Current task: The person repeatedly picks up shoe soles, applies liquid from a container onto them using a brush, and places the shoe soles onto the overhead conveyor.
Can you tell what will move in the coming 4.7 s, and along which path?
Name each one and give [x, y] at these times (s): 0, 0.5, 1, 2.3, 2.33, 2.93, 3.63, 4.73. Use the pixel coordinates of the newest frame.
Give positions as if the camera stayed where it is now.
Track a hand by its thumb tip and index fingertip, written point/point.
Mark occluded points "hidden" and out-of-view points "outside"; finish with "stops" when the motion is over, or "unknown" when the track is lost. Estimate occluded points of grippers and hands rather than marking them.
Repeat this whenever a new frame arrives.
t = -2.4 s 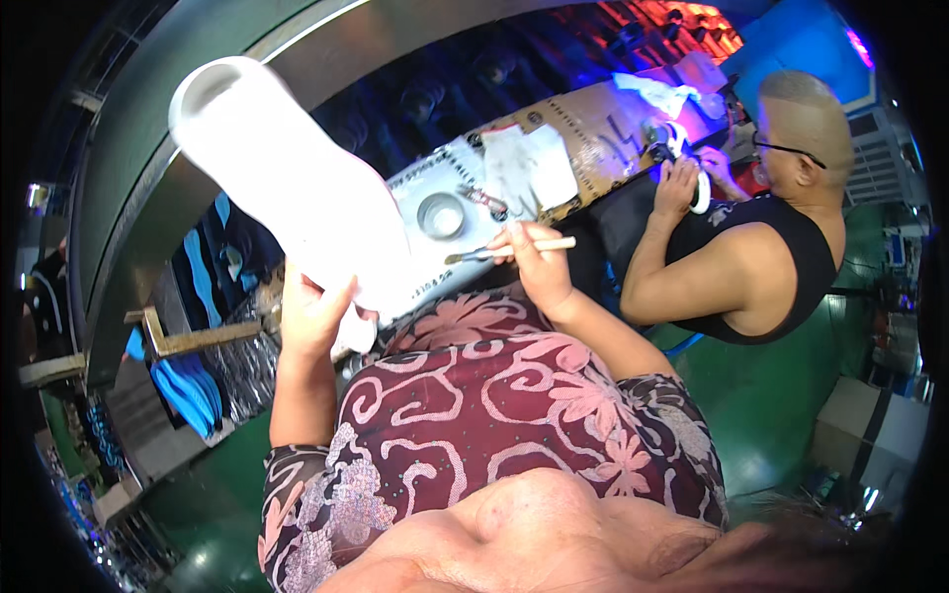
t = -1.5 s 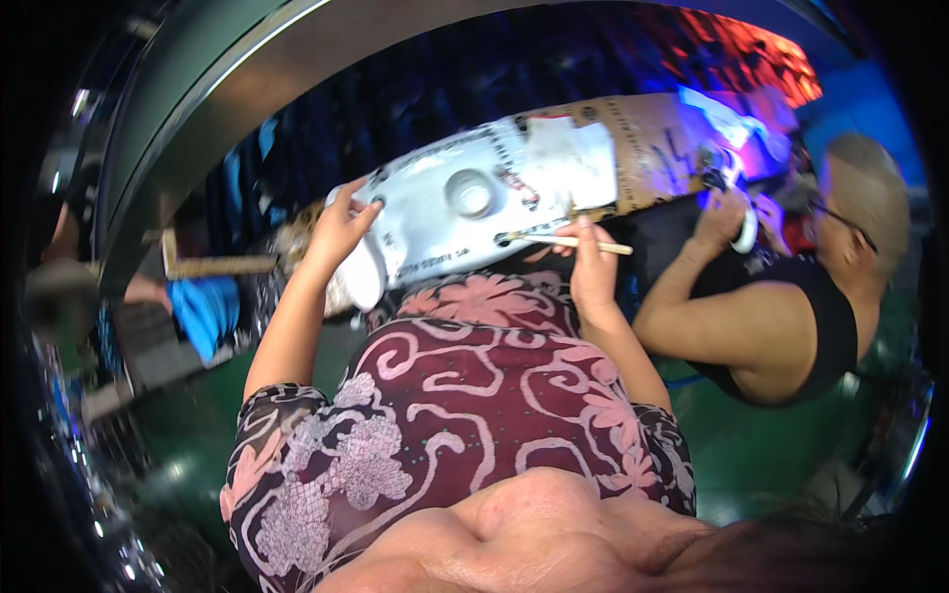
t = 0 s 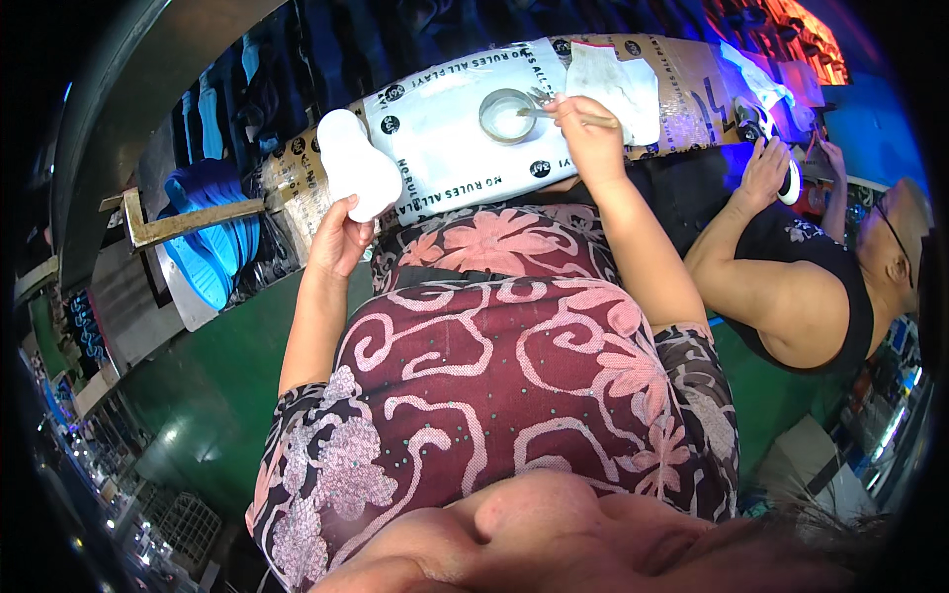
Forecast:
wooden-handled brush: [566, 117] [572, 143] [529, 178] [526, 183] [530, 186] [545, 180] [550, 179] [499, 162]
white shoe soles: [357, 163] [345, 96] [363, 98] [358, 117] [355, 119] [345, 120] [359, 117] [283, 119]
left hand: [352, 202]/[367, 192] [402, 162]/[376, 137] [424, 161]/[393, 125] [427, 167]/[402, 133] [426, 166]/[400, 132] [424, 165]/[398, 134] [424, 164]/[399, 128] [406, 150]/[365, 123]
right hand: [556, 103]/[549, 110] [583, 127]/[554, 140] [520, 164]/[515, 168] [518, 163]/[518, 173] [518, 164]/[520, 174] [537, 154]/[526, 174] [535, 158]/[527, 167] [470, 146]/[481, 147]

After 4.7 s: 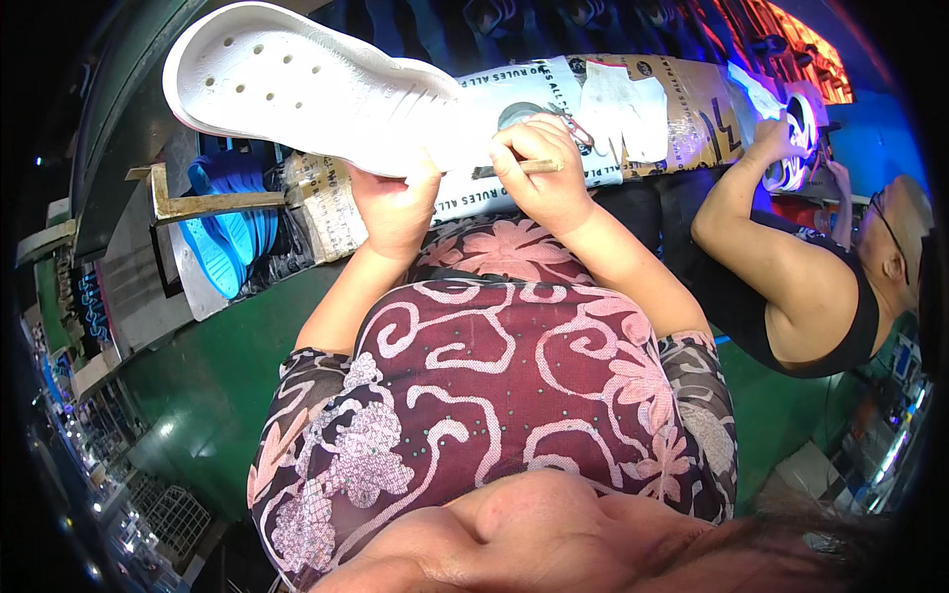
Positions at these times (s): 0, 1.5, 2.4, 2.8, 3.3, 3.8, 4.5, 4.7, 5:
wooden-handled brush: [519, 168] [516, 162] [536, 170] [566, 165] [559, 168] [509, 152] [503, 158] [497, 139] [568, 142]
white shoe soles: [326, 98] [328, 106] [305, 61] hidden hidden hidden hidden hidden hidden
blue shoe soles: [231, 234] [231, 234] [231, 234] [231, 234] [231, 234] [231, 234] [267, 293] [302, 273] [364, 175]
blue shoe soles: hidden hidden hidden hidden hidden hidden [262, 268] [306, 245] [385, 157]
blue shoe soles: hidden hidden hidden hidden hidden hidden [289, 235] [344, 220] hidden
left hand: [431, 149]/[395, 119] [433, 144]/[416, 126] [389, 155]/[375, 112] unknown
right hand: [493, 151]/[502, 153] [494, 146]/[501, 146] [517, 150]/[529, 157] [566, 139]/[560, 135] [547, 144]/[546, 140] [510, 125]/[516, 137] [512, 122]/[504, 127] [520, 107]/[496, 128] [580, 120]/[560, 134]

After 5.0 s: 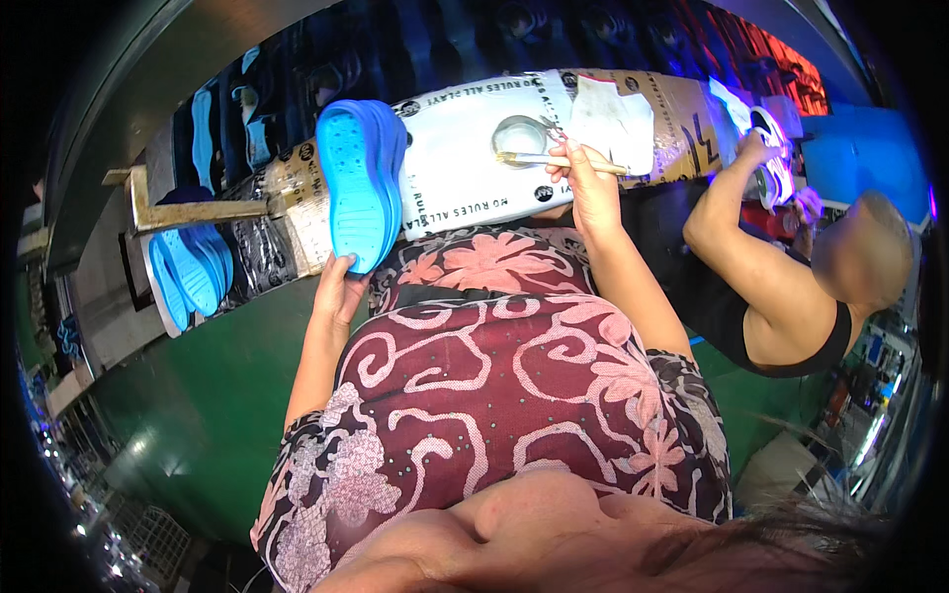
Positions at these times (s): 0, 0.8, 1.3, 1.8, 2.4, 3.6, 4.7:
wooden-handled brush: [560, 162] [531, 152] [576, 150] [516, 198] [516, 200] [498, 214] [552, 186]
blue shoe soles: [356, 185] [337, 204] [301, 160] [340, 112] [328, 125] [348, 203] [312, 135]
blue shoe soles: [390, 170] [370, 183] [327, 219] stops
left hand: [351, 256]/[350, 236] [320, 251]/[331, 233] [359, 217]/[339, 188] [404, 185]/[376, 152] [398, 190]/[371, 156] [410, 207]/[406, 182] [396, 185]/[370, 156]
right hand: [573, 143]/[552, 154] [521, 140]/[527, 147] [601, 137]/[571, 140] [518, 184]/[504, 188] [514, 176]/[505, 187] [475, 204]/[486, 206] [568, 160]/[543, 171]

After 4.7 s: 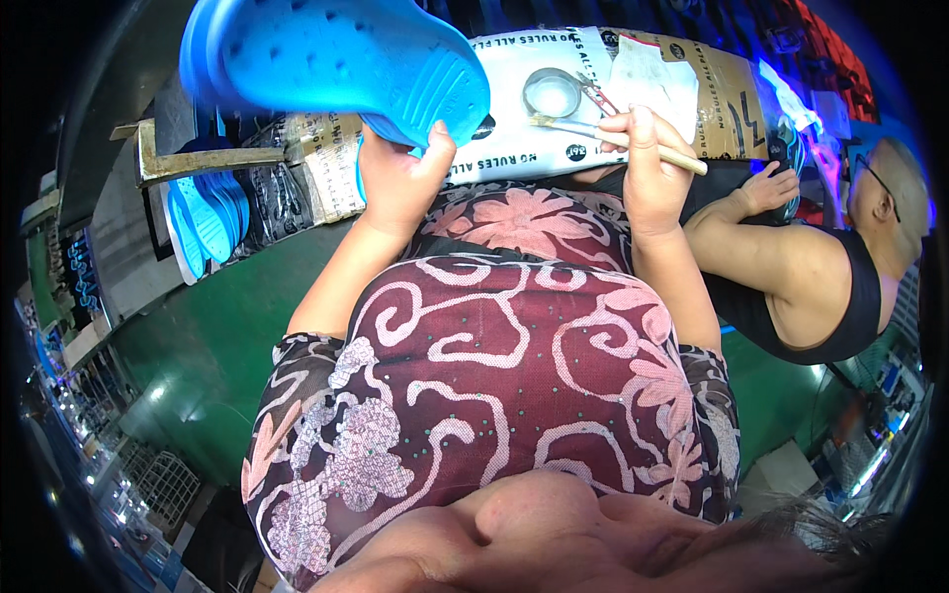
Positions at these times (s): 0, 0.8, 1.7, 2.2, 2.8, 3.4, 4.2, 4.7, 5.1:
wooden-handled brush: [617, 139] [653, 138] [641, 77] [652, 164] [619, 139] [597, 114] [578, 112] [604, 128] [609, 132]
blue shoe soles: [348, 62] [430, 85] [451, 67] [718, 13] hidden hidden hidden hidden hidden
blue shoe soles: [206, 215] [206, 215] [206, 215] [206, 215] [206, 215] [187, 216] [268, 265] [290, 162] [273, 167]
blue shoe soles: hidden hidden hidden hidden hidden [207, 201] [292, 221] [322, 139] [309, 142]
left hand: [441, 124]/[414, 93] [436, 120]/[443, 114] [484, 105]/[485, 87] [654, 90]/[669, 54] [418, 48]/[429, 33] [197, 263]/[210, 258] [275, 317]/[275, 287] [299, 218]/[299, 205] [258, 216]/[269, 194]
right hand: [637, 113]/[607, 123] [689, 125]/[670, 124] [681, 96]/[639, 63] [650, 134]/[613, 126] [645, 136]/[614, 130] [630, 104]/[596, 101] [594, 96]/[570, 98] [626, 116]/[596, 115] [637, 121]/[603, 119]

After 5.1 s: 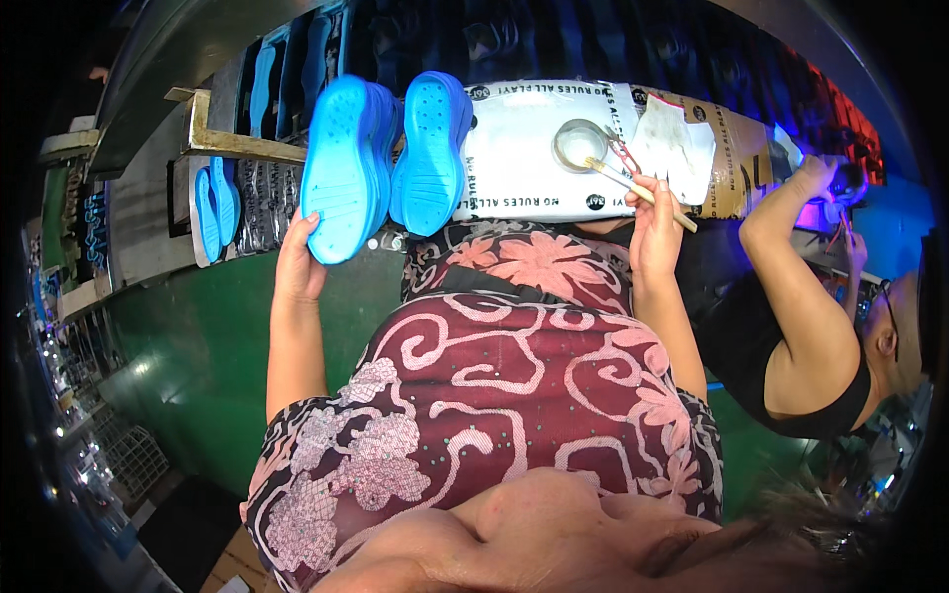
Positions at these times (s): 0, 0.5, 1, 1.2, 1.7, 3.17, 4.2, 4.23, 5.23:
wooden-handled brush: [641, 191] [659, 228] [635, 235] [634, 235] [639, 235] [613, 239] [663, 239] [656, 232] [635, 188]
blue shoe soles: [341, 170] [481, 90] [515, 88] [512, 93] [513, 106] [471, 109] [824, 179] [851, 159] hidden
left hand: [321, 214]/[330, 195] [496, 166]/[476, 140] [522, 165]/[501, 128] [515, 169]/[500, 128] [512, 178]/[499, 136] [502, 177]/[481, 133] [691, 146]/[692, 83] [761, 73]/[745, 52] [375, 189]/[369, 177]
right hand: [665, 185]/[637, 179] [683, 219]/[652, 215] [636, 223]/[621, 222] [645, 220]/[623, 219] [648, 219]/[626, 218] [616, 220]/[603, 224] [679, 219]/[662, 214] [676, 217]/[660, 213] [644, 172]/[622, 177]

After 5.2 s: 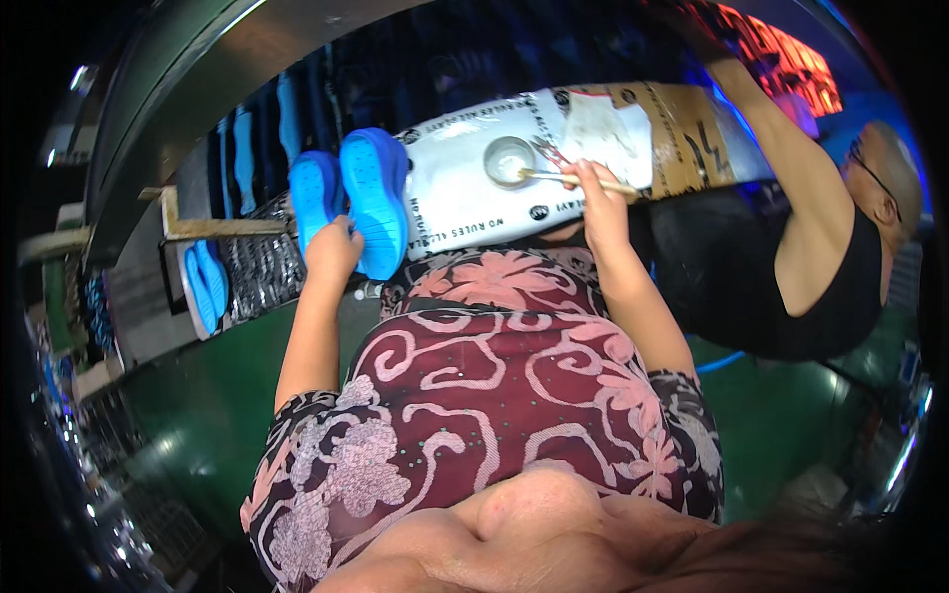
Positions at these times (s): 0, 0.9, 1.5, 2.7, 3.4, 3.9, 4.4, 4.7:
wooden-handled brush: [578, 179] [545, 164] [579, 160] [523, 210] [526, 216] [529, 212] [546, 208] [606, 194]
blue shoe soles: [375, 202] [382, 187] [355, 157] [390, 148] [383, 153] [388, 158] [414, 151] [382, 133]
left hand: [357, 233]/[349, 223] [362, 220]/[370, 215] [406, 210]/[390, 186] [438, 203]/[415, 169] [444, 206]/[423, 180] [443, 206]/[433, 186] [447, 205]/[432, 179] [432, 202]/[411, 164]
right hand: [582, 163]/[565, 173] [531, 155]/[538, 161] [590, 147]/[567, 152] [510, 198]/[512, 204] [506, 207]/[513, 212] [513, 199]/[515, 208] [530, 190]/[532, 204] [631, 175]/[596, 181]

